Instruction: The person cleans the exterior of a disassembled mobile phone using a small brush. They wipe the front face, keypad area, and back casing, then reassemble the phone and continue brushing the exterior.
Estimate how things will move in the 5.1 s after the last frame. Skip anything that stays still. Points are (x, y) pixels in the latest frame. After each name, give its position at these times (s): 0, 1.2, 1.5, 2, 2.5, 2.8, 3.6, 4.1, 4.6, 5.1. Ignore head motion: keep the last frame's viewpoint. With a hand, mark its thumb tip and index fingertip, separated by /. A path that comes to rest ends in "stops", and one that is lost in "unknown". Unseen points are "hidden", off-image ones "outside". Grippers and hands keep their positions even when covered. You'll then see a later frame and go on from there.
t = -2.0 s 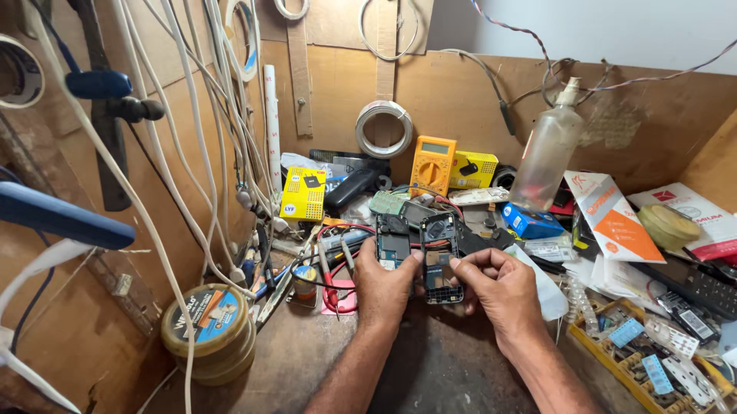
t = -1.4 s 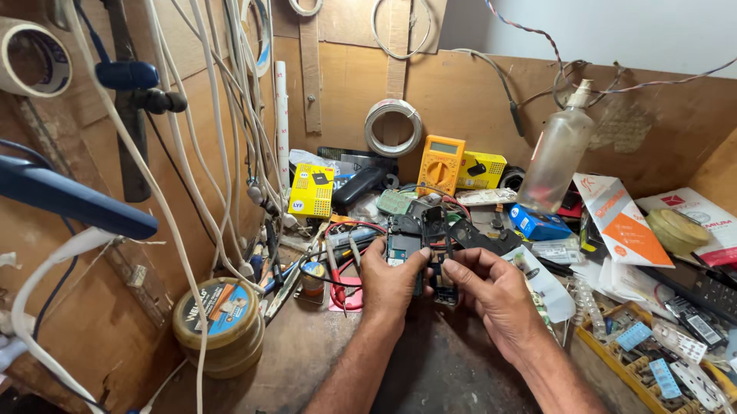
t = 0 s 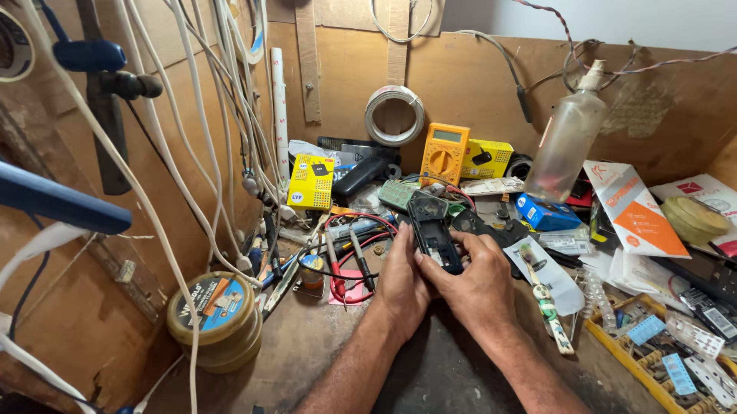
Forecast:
black keypad phone body: (433, 241) (464, 260) (464, 281) (461, 296) (458, 292) (440, 262) (449, 258) (456, 256) (457, 251) (458, 262)
left hand: (402, 225)/(442, 223) (457, 252)/(461, 233) (442, 229)/(454, 231) (453, 244)/(456, 244) (446, 240)/(446, 242) (410, 220)/(412, 211) (449, 262)/(449, 244) (439, 258)/(443, 239) (433, 250)/(436, 233) (444, 262)/(447, 249)
right hand: (420, 259)/(449, 238) (486, 234)/(475, 239) (477, 242)/(470, 244) (471, 244)/(464, 248) (468, 246)/(460, 251) (458, 261)/(456, 258) (462, 264)/(460, 250) (462, 268)/(475, 235) (484, 255)/(483, 238) (464, 267)/(464, 255)

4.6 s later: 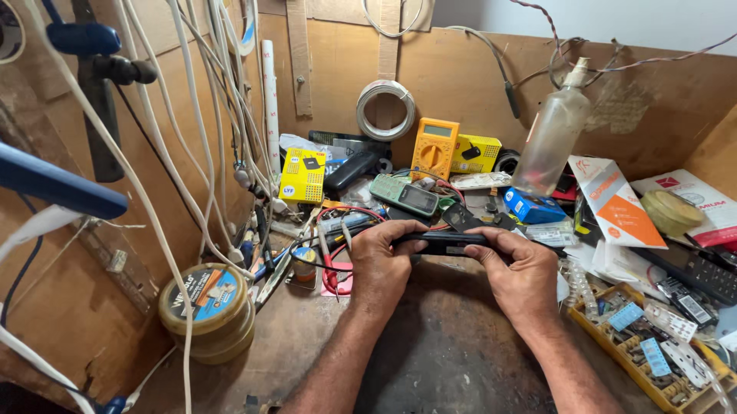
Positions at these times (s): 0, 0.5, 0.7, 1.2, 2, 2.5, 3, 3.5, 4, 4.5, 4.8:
black keypad phone body: (446, 243) (446, 254) (445, 254) (446, 253) (451, 234) (450, 238) (452, 241) (450, 244) (449, 241) (450, 243) (466, 238)
left hand: (422, 242)/(424, 225) (432, 253)/(436, 241) (432, 252)/(436, 239) (430, 243)/(430, 232) (433, 230)/(432, 221) (444, 240)/(444, 223) (444, 244)/(450, 227) (437, 246)/(445, 223) (437, 247)/(436, 228) (428, 241)/(434, 227) (438, 254)/(438, 229)
right hand: (472, 246)/(470, 231) (452, 259)/(452, 247) (450, 258)/(452, 244) (458, 252)/(466, 223) (465, 238)/(467, 228) (461, 246)/(461, 226) (462, 247)/(462, 230) (464, 250)/(463, 233) (467, 248)/(470, 231) (459, 251)/(463, 229) (482, 236)/(489, 216)

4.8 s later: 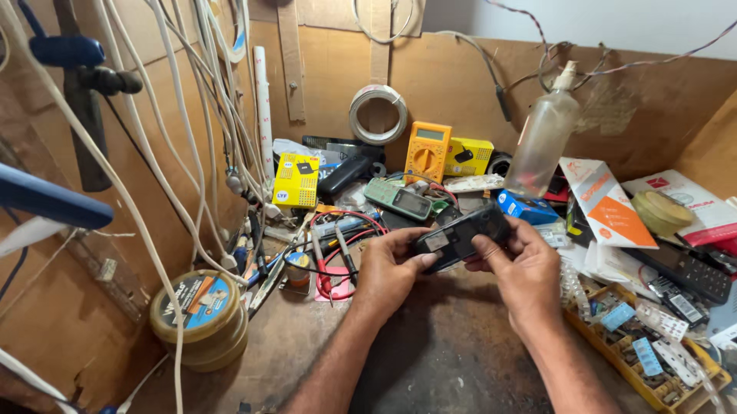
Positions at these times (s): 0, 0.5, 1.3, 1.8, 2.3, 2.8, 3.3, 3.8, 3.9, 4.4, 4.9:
black keypad phone body: (461, 239) (462, 235) (424, 232) (417, 235) (412, 237) (408, 247) stops
black phone back cover: (462, 222) (462, 222) (462, 222) (462, 222) (462, 222) (462, 222) (462, 222) (475, 223) (471, 224) (475, 228) (510, 210)
left hand: (433, 256)/(433, 231) (433, 247)/(437, 242) (425, 246)/(427, 244) (408, 237)/(404, 211) (415, 223)/(401, 221) (416, 233)/(408, 225) (387, 218)/(401, 222) (387, 216)/(403, 222) (386, 215)/(403, 223) (387, 215)/(404, 223) (377, 221)/(405, 221)
right hand: (476, 238)/(484, 218) (465, 240)/(488, 213) (447, 261)/(451, 232) (438, 264)/(443, 247) (435, 263)/(444, 263) (430, 262)/(434, 268) (497, 228)/(503, 228) (490, 251)/(495, 242) (491, 249)/(497, 242) (483, 243)/(486, 243) (533, 219)/(524, 227)

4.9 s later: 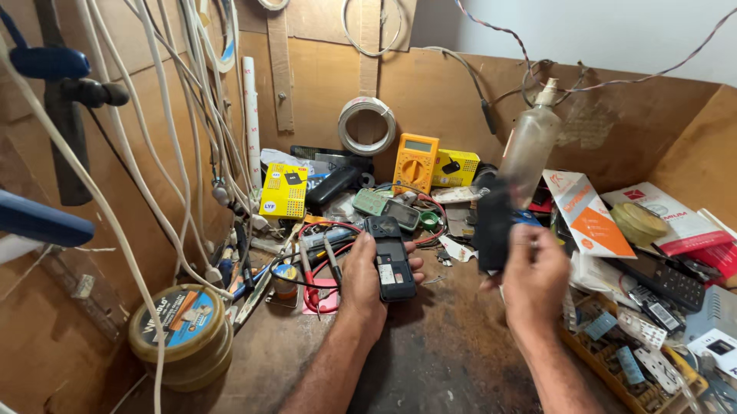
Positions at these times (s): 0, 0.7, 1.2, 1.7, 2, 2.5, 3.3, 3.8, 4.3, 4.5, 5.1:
black keypad phone body: (390, 259) (397, 262) (389, 260) (398, 258) (396, 257) (400, 259) (395, 256) (398, 257) (398, 254) (398, 251) (402, 249)
black phone back cover: (494, 228) (428, 250) (401, 256) (481, 241) (505, 257) (452, 272) stops
white and green toothbrush: (514, 309) (514, 309) (514, 309) (504, 298) (500, 293) (482, 282) (413, 289) (413, 289) (430, 294) (431, 293) (430, 300)
left hand: (364, 235)/(392, 234) (374, 235)/(397, 223) (378, 236)/(398, 222) (380, 235)/(396, 225) (372, 238)/(386, 220) (374, 240)/(390, 222) (368, 239)/(389, 226) (374, 232)/(401, 220) (375, 232)/(395, 213) (376, 229)/(393, 214) (382, 229)/(397, 208)
right hand: (517, 232)/(508, 240) (447, 256)/(450, 234) (399, 287)/(418, 248) (467, 262)/(501, 230) (491, 301)/(518, 287) (477, 280)/(477, 288) (408, 298)/(392, 258) (418, 304)/(399, 261) (429, 303)/(419, 267) (430, 303)/(418, 265) (432, 314)/(421, 278)

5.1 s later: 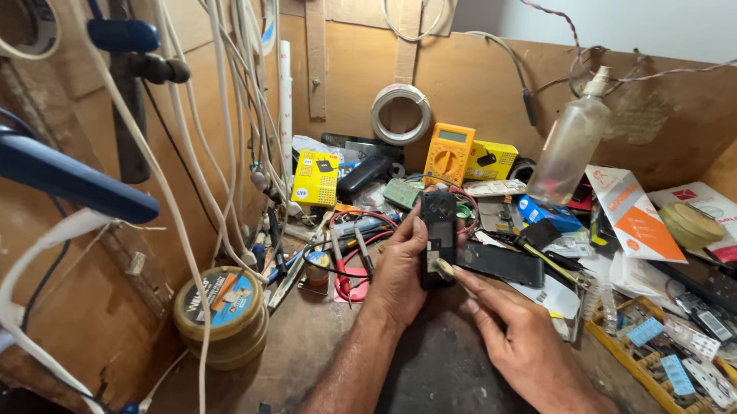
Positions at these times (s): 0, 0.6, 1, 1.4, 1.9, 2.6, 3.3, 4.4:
black keypad phone body: (438, 239) (455, 252) (497, 250) (450, 261) (450, 280) (446, 280) (455, 278) (456, 282)
white and green toothbrush: (472, 292) (551, 284) (550, 275) (558, 292) (491, 280) (512, 266) (506, 290) (488, 280)
left hand: (418, 217)/(433, 197) (441, 225)/(465, 228) (455, 231)/(469, 235) (442, 239)/(443, 235) (451, 272)/(462, 258) (445, 270)/(462, 256) (464, 272)/(474, 264) (464, 287)/(472, 270)
right hand: (470, 307)/(459, 270) (532, 238)/(523, 247) (532, 256)/(530, 262) (566, 263)/(524, 276) (494, 288)/(466, 251) (495, 267)/(488, 253) (485, 287)/(477, 259) (485, 297)/(461, 258)

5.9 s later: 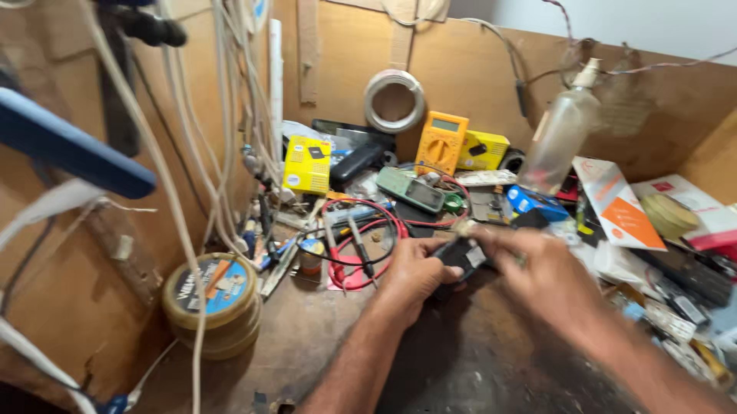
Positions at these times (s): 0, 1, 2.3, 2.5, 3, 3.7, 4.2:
black keypad phone body: (459, 261) (456, 265) (450, 249) (460, 247) (454, 223) (452, 231) (455, 236)
white and green toothbrush: (507, 252) (504, 266) (512, 244) (543, 243) (514, 290) (501, 275) (499, 285)
left hand: (460, 272)/(467, 247) (464, 273)/(470, 247) (447, 273)/(452, 247) (454, 270)/(458, 243) (434, 218)/(447, 233) (438, 238)/(441, 246) (444, 237)/(442, 249)
right hand: (490, 252)/(474, 229) (493, 268)/(472, 241) (507, 245)/(502, 232) (530, 243)/(521, 223) (502, 288)/(505, 256) (484, 271)/(478, 237) (478, 276)/(467, 242)

